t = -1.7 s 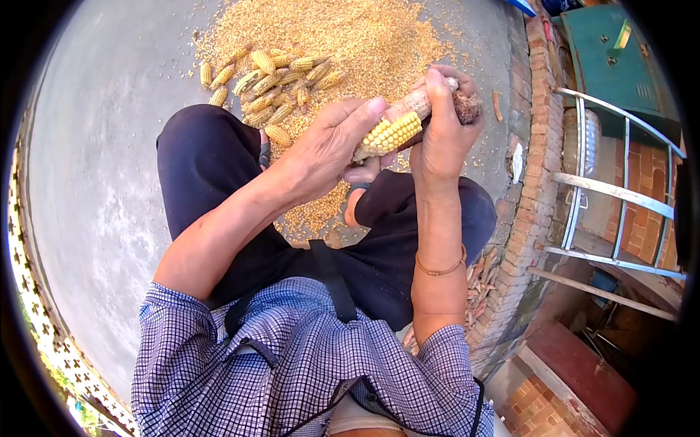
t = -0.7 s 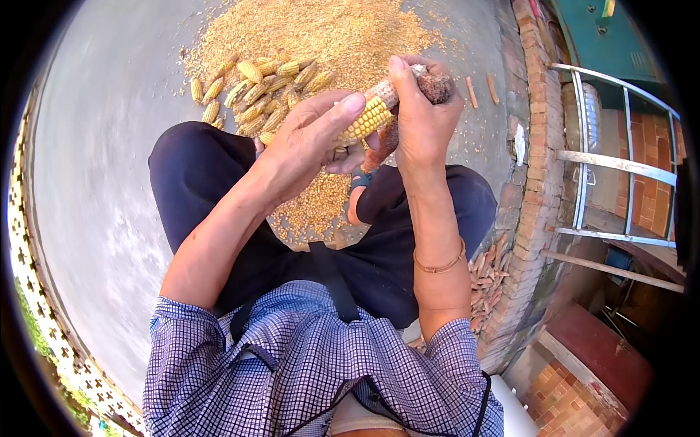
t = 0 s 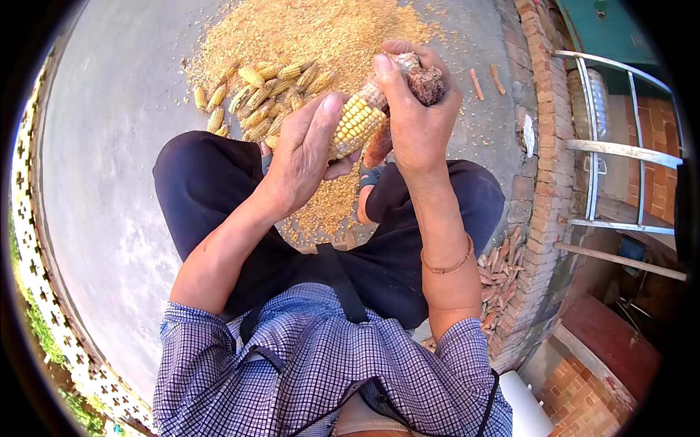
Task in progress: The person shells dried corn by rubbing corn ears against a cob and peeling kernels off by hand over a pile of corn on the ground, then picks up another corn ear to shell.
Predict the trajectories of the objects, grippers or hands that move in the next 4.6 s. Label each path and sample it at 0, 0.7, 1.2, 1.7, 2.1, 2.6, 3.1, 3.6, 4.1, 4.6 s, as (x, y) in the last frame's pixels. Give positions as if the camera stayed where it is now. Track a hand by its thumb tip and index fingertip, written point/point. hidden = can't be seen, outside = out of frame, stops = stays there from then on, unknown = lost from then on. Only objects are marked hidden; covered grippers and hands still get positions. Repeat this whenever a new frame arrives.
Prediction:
partly shelled yellow corn ear: (369, 106) (354, 113) (356, 118) (360, 111) (370, 105) (368, 104) (365, 104) (369, 103) (369, 106) (350, 109)
dark reddish bare corn cob: (418, 96) (408, 100) (414, 97) (421, 93) (426, 94) (420, 99) (419, 99) (424, 101) (429, 100) (400, 92)
left hand: (335, 95)/(359, 107) (336, 86)/(364, 102) (341, 85)/(371, 114) (333, 96)/(368, 105) (339, 93)/(366, 99) (338, 95)/(365, 108) (336, 96)/(358, 100) (336, 95)/(363, 99) (341, 101)/(359, 92) (341, 98)/(354, 106)
right hand: (381, 59)/(388, 52) (366, 66)/(377, 56) (364, 69)/(369, 53) (375, 59)/(382, 47) (386, 58)/(394, 49) (380, 61)/(391, 51) (380, 60)/(394, 49) (383, 61)/(399, 48) (383, 58)/(397, 47) (358, 59)/(363, 48)

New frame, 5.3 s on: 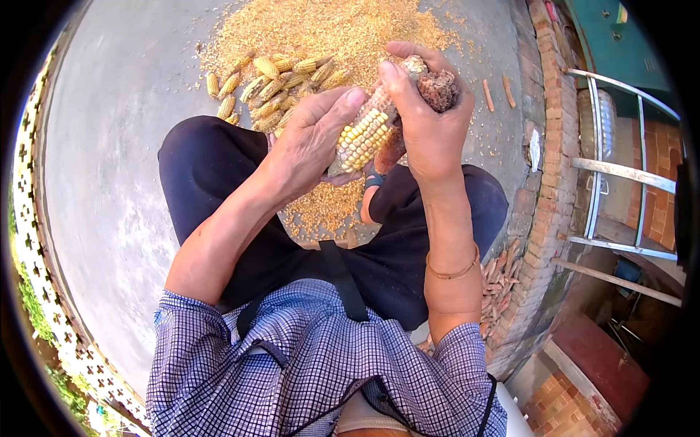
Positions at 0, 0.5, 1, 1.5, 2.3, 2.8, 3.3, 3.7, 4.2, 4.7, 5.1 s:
partly shelled yellow corn ear: (374, 117) (383, 109) (379, 108) (389, 92) (377, 98) (382, 85) (378, 93) (375, 82) (353, 80) (330, 83) (319, 81)
dark reddish bare corn cob: (429, 98) (441, 93) (442, 92) (421, 119) (410, 119) (424, 118) (416, 118) (427, 120) (422, 127) (386, 130) (352, 135)
left hand: (360, 85)/(381, 114) (364, 102)/(382, 106) (345, 81)/(374, 95) (356, 125)/(375, 87) (339, 90)/(366, 98) (308, 67)/(363, 80) (326, 87)/(361, 97) (297, 51)/(351, 74) (297, 63)/(334, 61) (289, 53)/(322, 41) (283, 43)/(339, 37)
right hand: (386, 64)/(391, 55) (401, 59)/(399, 39) (402, 60)/(399, 36) (428, 59)/(423, 30) (412, 64)/(414, 39) (435, 61)/(434, 31) (416, 67)/(421, 38) (424, 75)/(431, 45) (405, 89)/(405, 65) (332, 137)/(340, 106) (300, 136)/(319, 131)

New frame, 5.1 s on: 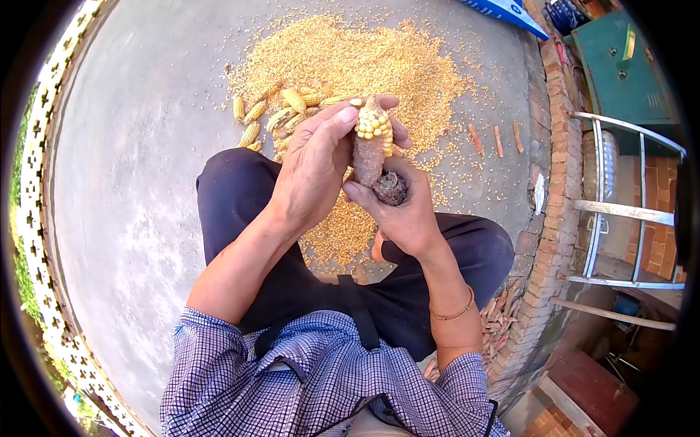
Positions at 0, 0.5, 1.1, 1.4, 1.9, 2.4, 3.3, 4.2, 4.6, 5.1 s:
partly shelled yellow corn ear: (371, 142) (370, 146) (371, 146) (375, 160) (371, 146) (371, 142) (366, 139) (374, 139) (379, 138) (371, 142)
dark reddish bare corn cob: (390, 190) (383, 194) (380, 195) (381, 201) (383, 199) (386, 196) (383, 195) (392, 202) (397, 200) (382, 202)
left hand: (351, 108)/(393, 105) (351, 111)/(395, 115) (359, 100)/(398, 116) (367, 103)/(403, 115) (358, 91)/(408, 109) (361, 89)/(403, 95) (349, 94)/(391, 95) (359, 96)/(392, 94) (363, 97)/(391, 92) (362, 102)/(385, 92)
right hand: (346, 187)/(361, 183) (341, 188)/(352, 179) (341, 187)/(354, 178) (343, 203)/(353, 188) (345, 195)/(356, 187) (345, 191)/(356, 184) (343, 187)/(353, 178) (353, 186)/(359, 183) (356, 185)/(362, 182) (346, 193)/(354, 181)

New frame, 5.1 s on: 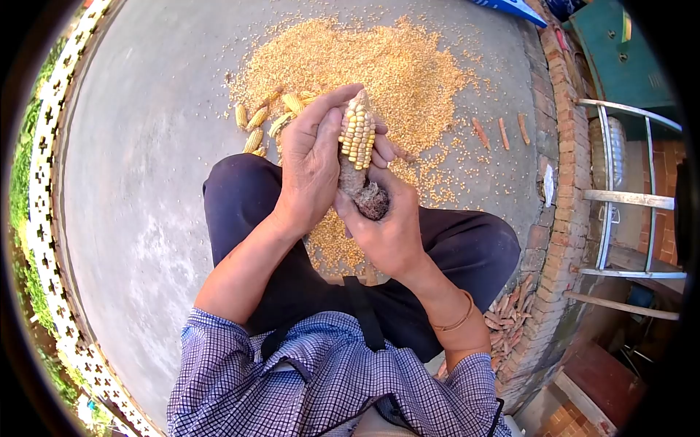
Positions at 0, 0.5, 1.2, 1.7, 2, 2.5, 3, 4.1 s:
partly shelled yellow corn ear: (355, 142) (351, 142) (363, 136) (360, 126) (362, 129) (367, 133) (499, 142) hidden
dark reddish bare corn cob: (372, 202) (370, 202) (384, 196) (391, 184) (382, 186) (380, 190) (520, 227) (544, 306)
left hand: (340, 103)/(366, 91) (335, 96)/(369, 91) (348, 112)/(365, 85) (349, 125)/(339, 85) (364, 138)/(353, 100) (375, 139)/(363, 108) (337, 100)/(347, 86) (274, 65)/(294, 44)
right hand: (335, 195)/(343, 182) (330, 194)/(339, 183) (340, 188)/(347, 182) (349, 171)/(358, 155) (340, 177)/(349, 169) (337, 186)/(343, 177) (486, 192)/(502, 183) (581, 294)/(585, 288)

